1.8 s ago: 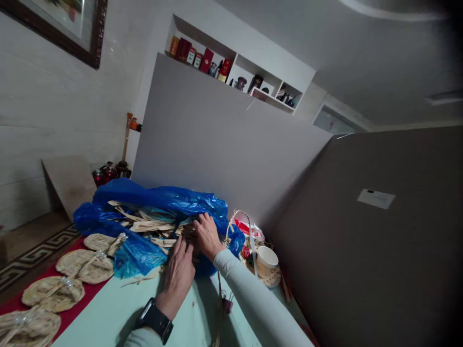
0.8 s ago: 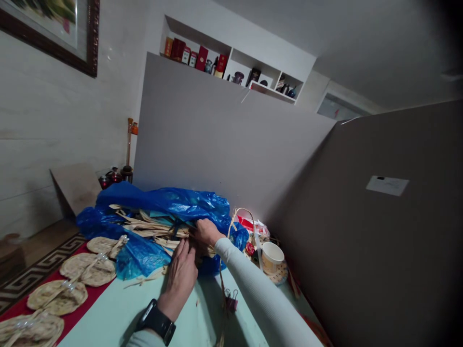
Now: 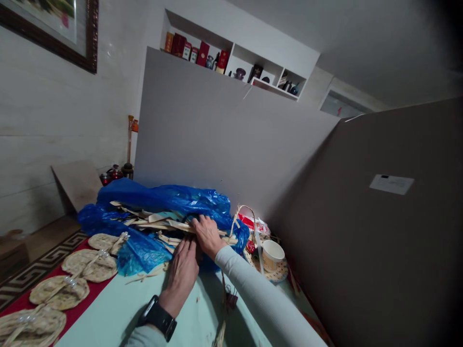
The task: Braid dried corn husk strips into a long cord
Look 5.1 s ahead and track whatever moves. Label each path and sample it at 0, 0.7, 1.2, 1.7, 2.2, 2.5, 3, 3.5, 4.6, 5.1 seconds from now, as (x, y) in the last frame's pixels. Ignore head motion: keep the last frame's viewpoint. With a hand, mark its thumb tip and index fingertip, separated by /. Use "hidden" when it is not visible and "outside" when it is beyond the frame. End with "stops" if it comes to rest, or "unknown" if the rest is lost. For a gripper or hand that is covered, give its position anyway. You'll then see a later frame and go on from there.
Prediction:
wide dried corn husk: hidden hidden hidden hidden hidden hidden (204, 234) (211, 242) (271, 289) (300, 312)
left hand: (187, 254)/(198, 237) (186, 258)/(192, 236) (187, 254)/(191, 236) (186, 248)/(192, 226) (188, 249)/(196, 232) (187, 252)/(193, 236) (188, 256)/(193, 238) (190, 253)/(193, 241) (222, 249)/(221, 228) (264, 316)/(255, 313)
right hand: (197, 228)/(194, 225) (202, 229)/(201, 231) (200, 238)/(198, 240) (205, 220)/(205, 213) (208, 231)/(207, 226) (212, 237)/(207, 235) (215, 236)/(211, 232) (235, 259)/(229, 256) (342, 332)/(341, 334) (375, 329)/(349, 307)

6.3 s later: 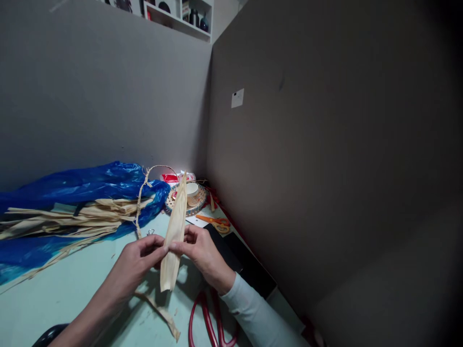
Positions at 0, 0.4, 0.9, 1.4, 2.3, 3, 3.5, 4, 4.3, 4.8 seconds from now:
braided corn husk cord: (138, 231) (138, 231) (138, 231) (138, 231) (138, 231) (138, 231) (138, 231) (138, 231) (137, 243) (140, 241)
wide dried corn husk: (175, 233) (173, 233) (173, 233) (174, 234) (173, 237) (194, 239) (228, 221) (236, 250) stops
narrow corn husk strip: hidden hidden hidden hidden hidden (95, 268) (36, 288) (164, 327) (156, 315) (131, 323)
left hand: (175, 247)/(169, 253) (173, 251)/(169, 253) (174, 248)/(167, 257) (170, 247)/(166, 254) (167, 250)/(159, 260) (91, 272)/(88, 276) (57, 320)/(53, 326) (100, 328)/(99, 341) (123, 281)/(121, 287) (127, 282)/(117, 297)
right hand: (166, 248)/(172, 240) (164, 248)/(172, 240) (164, 248)/(172, 243) (164, 246)/(171, 240) (163, 253)/(169, 240) (201, 264)/(202, 249) (215, 256)/(212, 242) (141, 273)/(146, 280) (136, 260)/(132, 289) (125, 284)/(134, 295)

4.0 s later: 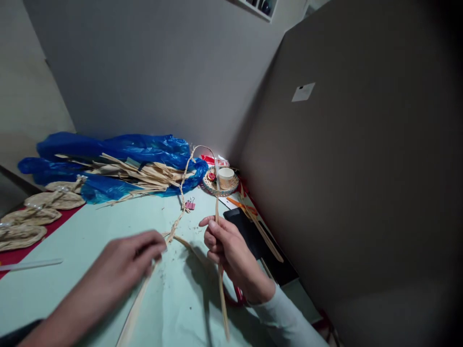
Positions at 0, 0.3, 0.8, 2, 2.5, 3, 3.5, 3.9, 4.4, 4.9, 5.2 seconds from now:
narrow corn husk strip: (219, 262) (206, 255) (185, 255) (176, 264) (169, 266) (159, 266) (163, 271) (173, 272) (168, 275) (164, 282) (155, 297)
left hand: (171, 247)/(165, 257) (174, 227)/(170, 231) (176, 228)/(168, 237) (188, 236)/(182, 238) (185, 234)/(180, 237) (179, 232)/(175, 242) (181, 233)/(176, 247) (182, 235)/(174, 247) (181, 237)/(177, 248) (177, 237)/(176, 246) (177, 241)/(174, 255)
right hand: (206, 220)/(203, 228) (193, 212)/(189, 231) (181, 228)/(186, 238) (175, 250)/(181, 270) (186, 233)/(187, 244) (178, 228)/(182, 248) (180, 230)/(187, 249) (178, 231)/(189, 245) (176, 231)/(186, 246) (182, 236)/(180, 249) (180, 236)/(179, 251)

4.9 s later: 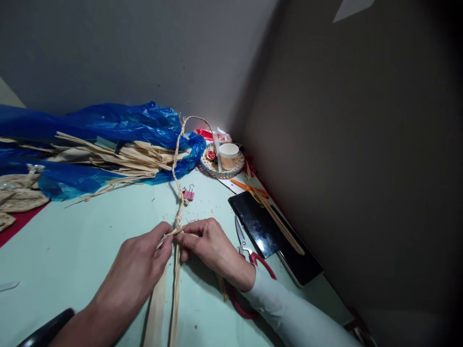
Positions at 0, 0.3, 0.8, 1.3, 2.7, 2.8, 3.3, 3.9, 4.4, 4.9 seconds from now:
narrow corn husk strip: (158, 301) (143, 328) (163, 298) (160, 299) (155, 335) (151, 343) (170, 324) (189, 304) (208, 312) (194, 304)
left hand: (171, 238)/(171, 247) (170, 245)/(170, 259) (176, 241)/(178, 246) (176, 245)/(175, 244) (167, 247)/(171, 257) (166, 248)/(170, 257) (169, 254)/(175, 251) (183, 242)/(179, 251) (187, 234)/(183, 243) (181, 239)/(175, 252)
right hand: (177, 237)/(175, 254) (173, 238)/(174, 258) (174, 238)/(176, 257) (176, 239)/(179, 258) (177, 242)/(181, 259) (173, 240)/(175, 259) (172, 237)/(176, 248) (175, 241)/(174, 260) (183, 239)/(175, 258) (185, 240)/(192, 258)

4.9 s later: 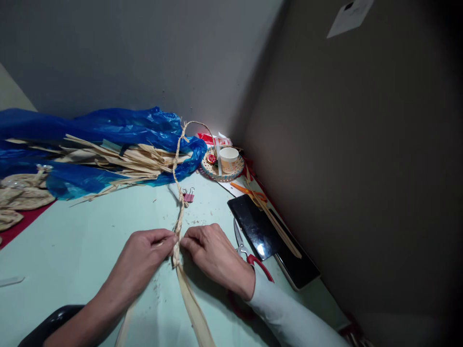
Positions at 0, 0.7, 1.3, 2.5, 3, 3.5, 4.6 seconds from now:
narrow corn husk strip: (191, 304) (207, 303) (221, 302) (214, 305) (216, 308) hidden (185, 298)
left hand: (180, 239)/(175, 252) (181, 240)/(176, 252) (176, 240)/(174, 251) (170, 239)/(171, 254) (167, 239)/(161, 262) (177, 241)/(174, 249) unknown
right hand: (184, 241)/(191, 258) (169, 284)/(165, 268) (167, 242)/(164, 255) (180, 245)/(183, 254) (170, 245)/(170, 257) (169, 250)/(169, 257) (181, 241)/(183, 255)

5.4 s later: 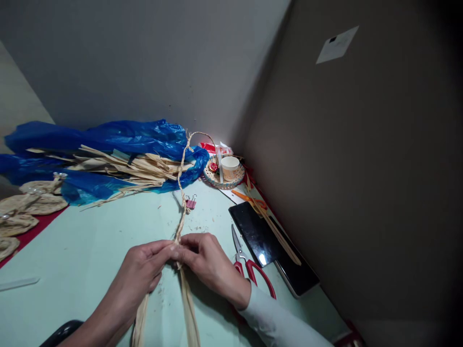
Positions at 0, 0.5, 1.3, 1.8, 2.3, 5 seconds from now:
braided corn husk cord: (184, 202) (183, 203) (182, 202) (183, 203) (184, 204) (174, 195)
narrow corn husk strip: (188, 308) (228, 315) (211, 311) (227, 311) hidden hidden
right hand: (172, 249)/(183, 264) (182, 248)/(190, 265) (182, 250)/(198, 262) (181, 248)/(177, 266) (181, 250)/(176, 267) (191, 200)/(189, 201)

